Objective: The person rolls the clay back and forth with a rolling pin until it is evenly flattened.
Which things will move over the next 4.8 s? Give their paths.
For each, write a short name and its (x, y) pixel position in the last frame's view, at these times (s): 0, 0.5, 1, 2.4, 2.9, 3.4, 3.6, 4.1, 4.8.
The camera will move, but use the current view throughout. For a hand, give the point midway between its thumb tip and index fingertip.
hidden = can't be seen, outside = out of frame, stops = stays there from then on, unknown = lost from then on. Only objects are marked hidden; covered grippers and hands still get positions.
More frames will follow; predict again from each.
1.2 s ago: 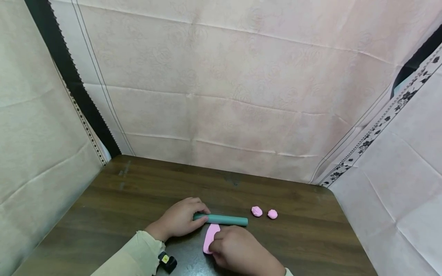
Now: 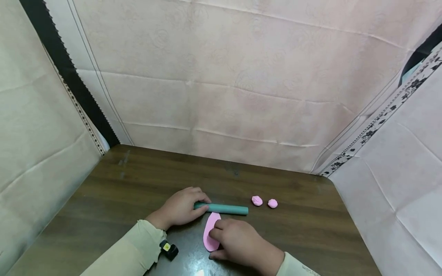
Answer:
long flat pink clay strip: (210, 232) (211, 228) (211, 220) (287, 199) (292, 199) (293, 216) (291, 221) (290, 231) (291, 231)
right hand: (210, 248) (212, 246) (215, 227) (291, 195) (297, 197) (298, 216) (299, 226) (295, 246) (283, 217)

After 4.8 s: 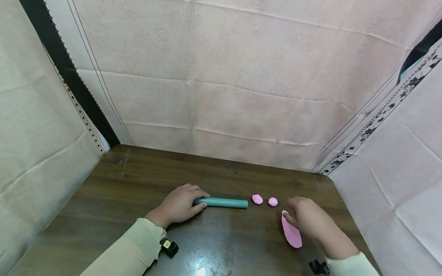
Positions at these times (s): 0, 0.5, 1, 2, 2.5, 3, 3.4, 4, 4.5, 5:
teal rolling pin: (210, 202) (210, 202) (210, 202) (211, 201) (210, 202) (210, 201) (210, 207) (208, 214) (208, 220) (208, 227)
small pink clay piece: (273, 202) (273, 201) (242, 203) (216, 217) stops
left hand: (207, 201) (207, 201) (207, 201) (207, 201) (205, 202) (206, 202) (206, 207) (204, 213) (206, 219) (206, 231)
right hand: (283, 215) (269, 202) (240, 204) (214, 221) (214, 216) (222, 201) (224, 208) (218, 213) (215, 218) (215, 228)

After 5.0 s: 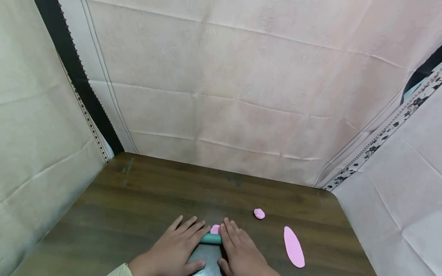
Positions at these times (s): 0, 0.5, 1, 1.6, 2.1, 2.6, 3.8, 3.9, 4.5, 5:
teal rolling pin: (210, 239) (211, 242) (212, 234) (211, 226) (211, 217) hidden (211, 222) (211, 224) (210, 230) (210, 240)
left hand: (208, 243) (208, 248) (210, 229) (210, 211) (211, 194) unknown
right hand: (217, 241) (216, 246) (215, 229) (217, 213) (218, 198) unknown

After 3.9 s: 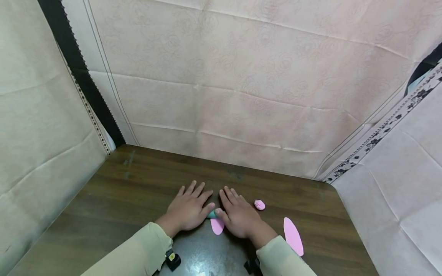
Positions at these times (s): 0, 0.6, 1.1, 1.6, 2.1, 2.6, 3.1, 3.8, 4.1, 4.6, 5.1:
teal rolling pin: (212, 215) (211, 221) (211, 231) (210, 240) (211, 235) (212, 226) (213, 219) (212, 208) (212, 205) (212, 205) (213, 211)
small pink clay piece: (217, 225) (216, 215) (216, 219) (217, 221) (217, 220) (216, 216) (217, 227) stops
left hand: (212, 198) (211, 213) (209, 233) (206, 252) (209, 240) (209, 218) (210, 204) (211, 183) (210, 178) (210, 178) (210, 188)
right hand: (216, 200) (215, 217) (215, 236) (214, 254) (214, 241) (216, 222) (217, 206) (220, 187) stops

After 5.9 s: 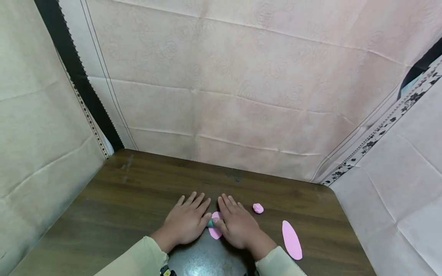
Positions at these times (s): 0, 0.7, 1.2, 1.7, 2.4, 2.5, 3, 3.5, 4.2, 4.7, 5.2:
teal rolling pin: (211, 223) (209, 232) (209, 243) (209, 238) (211, 227) (211, 225) (211, 215) (211, 216) (211, 216) (211, 226) (210, 237)
small pink clay piece: (215, 231) (214, 221) (216, 224) (215, 224) (215, 232) (215, 231) (216, 228) (216, 228) (216, 228) (215, 232) (214, 223)
left hand: (210, 207) (208, 227) (208, 248) (208, 239) (209, 211) (209, 207) (209, 191) unknown
right hand: (214, 209) (212, 229) (212, 249) (212, 239) (215, 210) (215, 206) (216, 192) unknown

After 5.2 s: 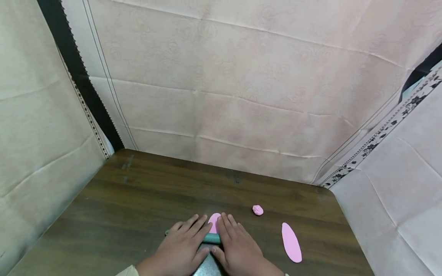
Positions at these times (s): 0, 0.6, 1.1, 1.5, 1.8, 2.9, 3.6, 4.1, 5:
teal rolling pin: (209, 238) (209, 250) (210, 240) (209, 230) (211, 227) (211, 212) (212, 210) stops
left hand: (210, 235) (209, 262) (211, 240) (211, 221) (210, 209) (211, 186) (209, 209) stops
right hand: (213, 232) (215, 251) (212, 236) (213, 217) (214, 207) (216, 188) (218, 188) (210, 229) (209, 233)

